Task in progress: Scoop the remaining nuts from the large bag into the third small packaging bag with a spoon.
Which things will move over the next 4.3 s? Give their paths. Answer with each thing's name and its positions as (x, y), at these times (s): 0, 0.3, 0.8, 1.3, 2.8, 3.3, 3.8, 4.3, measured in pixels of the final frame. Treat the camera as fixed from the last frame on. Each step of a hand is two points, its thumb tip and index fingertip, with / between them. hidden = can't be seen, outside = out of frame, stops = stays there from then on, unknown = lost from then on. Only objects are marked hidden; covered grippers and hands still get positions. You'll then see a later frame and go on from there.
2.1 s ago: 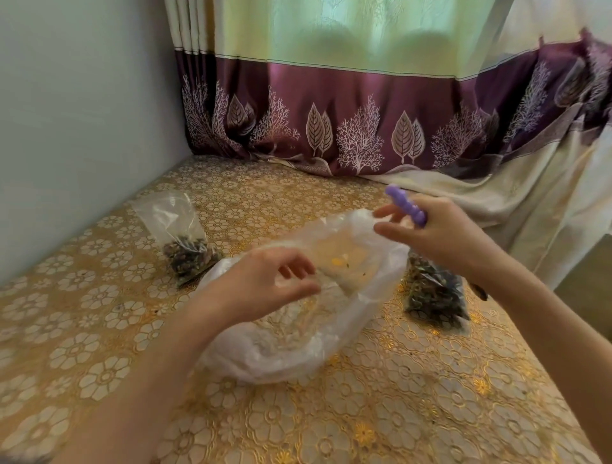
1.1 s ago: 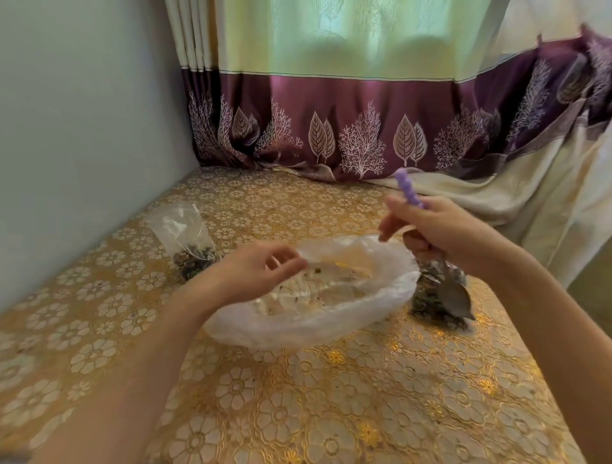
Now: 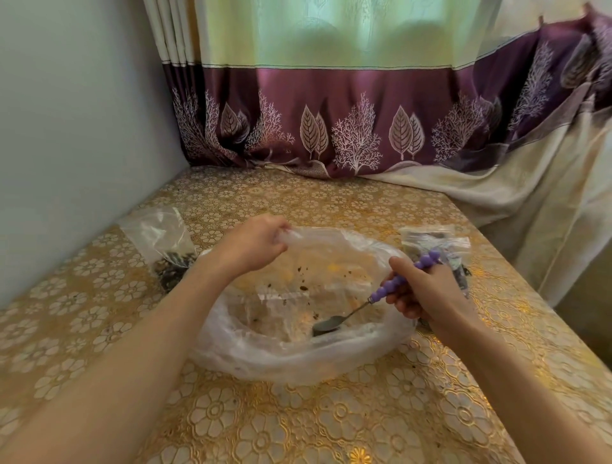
large translucent white plastic bag: (306, 306) (305, 303) (307, 298) (316, 292) (326, 285) stops
metal spoon with purple handle: (377, 296) (367, 291) (371, 296) (364, 293) (268, 191) (223, 172) (200, 191) (255, 176)
small zip bag half filled with nuts: (164, 254) (164, 254) (164, 254) (164, 254) (159, 255) (170, 250) (167, 252) (147, 242)
left hand: (290, 239)/(292, 222) (299, 222)/(305, 210) (310, 212)/(317, 202) (325, 213)/(334, 200) (168, 242)/(138, 242) (207, 276)/(173, 228) (200, 278)/(173, 233) (185, 265)/(154, 227)
right hand: (390, 260)/(383, 290) (380, 259)/(368, 287) (382, 263)/(373, 294) (381, 263)/(364, 289) (301, 172)/(275, 196) (255, 156)/(236, 174) (232, 180)/(221, 179) (291, 166)/(274, 175)

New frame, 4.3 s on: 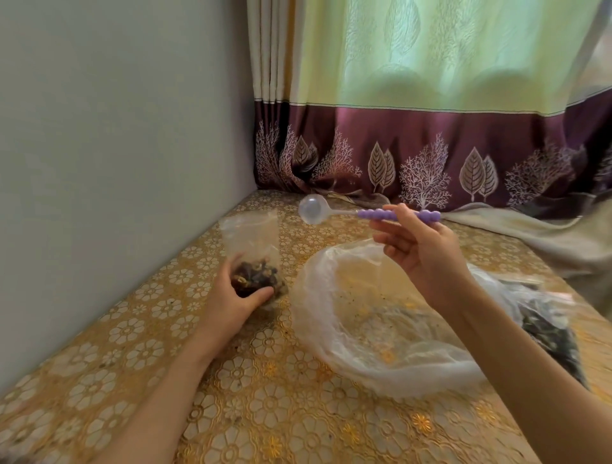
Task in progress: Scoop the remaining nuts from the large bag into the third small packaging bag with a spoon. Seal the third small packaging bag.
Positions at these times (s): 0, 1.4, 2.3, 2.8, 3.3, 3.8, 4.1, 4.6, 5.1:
metal spoon with purple handle: (369, 214) hidden hidden (418, 312) stops
small zip bag half filled with nuts: (254, 263) (382, 311) (393, 315) (390, 325) (396, 326) (395, 329) (395, 330) (396, 335) (395, 339)
left hand: (274, 287)/(248, 248) (386, 324)/(384, 297) (354, 274)/(366, 269) (357, 269)/(365, 267) (366, 274)/(368, 273) (366, 278)/(374, 277) (379, 287)/(381, 281) (394, 295)/(397, 292) (404, 302)/(408, 293)
right hand: (397, 206)/(379, 213) (404, 295)/(391, 288) (418, 291)/(399, 280) (425, 278)/(417, 278) (421, 284)/(420, 283) (422, 285)/(418, 288) (414, 291)/(415, 292) (405, 296)/(405, 293) (397, 300)/(396, 298)

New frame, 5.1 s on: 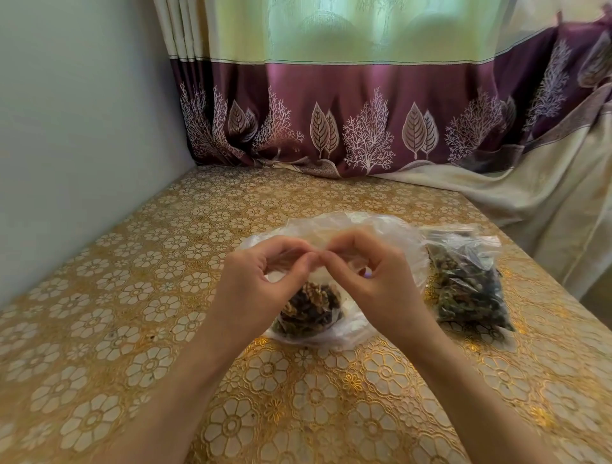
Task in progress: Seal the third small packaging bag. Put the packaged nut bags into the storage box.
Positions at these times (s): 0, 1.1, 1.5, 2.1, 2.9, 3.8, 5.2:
small zip bag half filled with nuts: (310, 298) (309, 288) (309, 283) (312, 279) (317, 292) outside hidden
small zip bag full of nuts: (469, 287) (469, 287) (469, 287) (462, 295) (420, 290) hidden hidden
left hand: (320, 259)/(324, 248) (289, 250)/(297, 242) (305, 272)/(294, 241) (313, 273)/(287, 231) (315, 283)/(310, 272) outside unknown
right hand: (318, 258)/(316, 256) (347, 240)/(338, 235) (376, 214)/(362, 214) (444, 267)/(462, 231) (405, 292)/(410, 262) unknown

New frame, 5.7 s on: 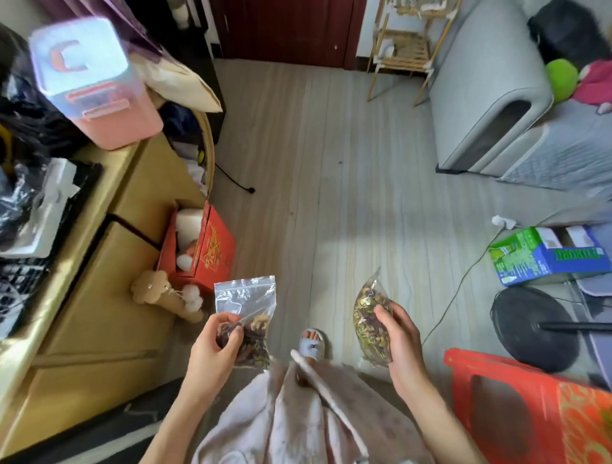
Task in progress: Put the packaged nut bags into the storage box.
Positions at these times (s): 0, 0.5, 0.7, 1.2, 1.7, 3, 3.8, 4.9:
small zip bag half filled with nuts: (246, 325) (278, 190) (296, 137) (340, 43) (372, 0) outside outside outside
small zip bag full of nuts: (371, 320) (383, 188) (388, 138) (406, 59) outside outside outside outside
left hand: (240, 327)/(242, 321) (274, 188)/(276, 181) (291, 135)/(295, 126) (335, 40)/(339, 31) outside outside outside outside
right hand: (373, 307)/(370, 301) (387, 175)/(386, 172) (391, 127)/(390, 126) (411, 48)/(409, 50) outside outside outside outside

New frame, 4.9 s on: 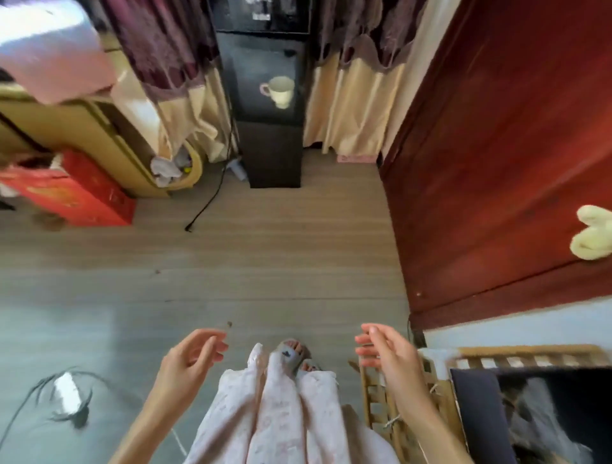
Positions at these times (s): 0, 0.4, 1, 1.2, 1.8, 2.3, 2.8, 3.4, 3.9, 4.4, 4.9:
left hand: (217, 341)/(228, 342) (111, 436)/(123, 428) outside outside outside outside outside outside outside outside outside
right hand: (371, 332)/(360, 331) (255, 315)/(245, 324) (59, 290)/(49, 301) (11, 263)/(2, 273) outside outside outside outside outside outside outside

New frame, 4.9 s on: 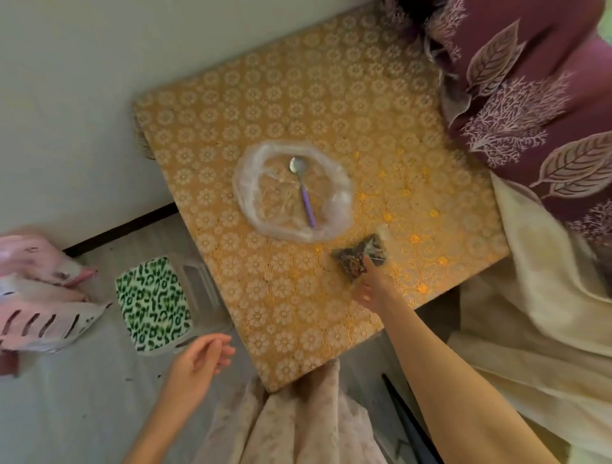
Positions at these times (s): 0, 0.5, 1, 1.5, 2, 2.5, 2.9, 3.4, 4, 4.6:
small zip bag full of nuts: (361, 255) (363, 265) (398, 406) outside outside outside outside outside hidden hidden
left hand: (216, 344)/(229, 343) (227, 310)/(239, 308) (273, 336)/(281, 346) outside outside outside outside unknown
right hand: (361, 256)/(358, 273) (355, 261)/(356, 269) (382, 405)/(391, 398) outside outside outside outside unknown

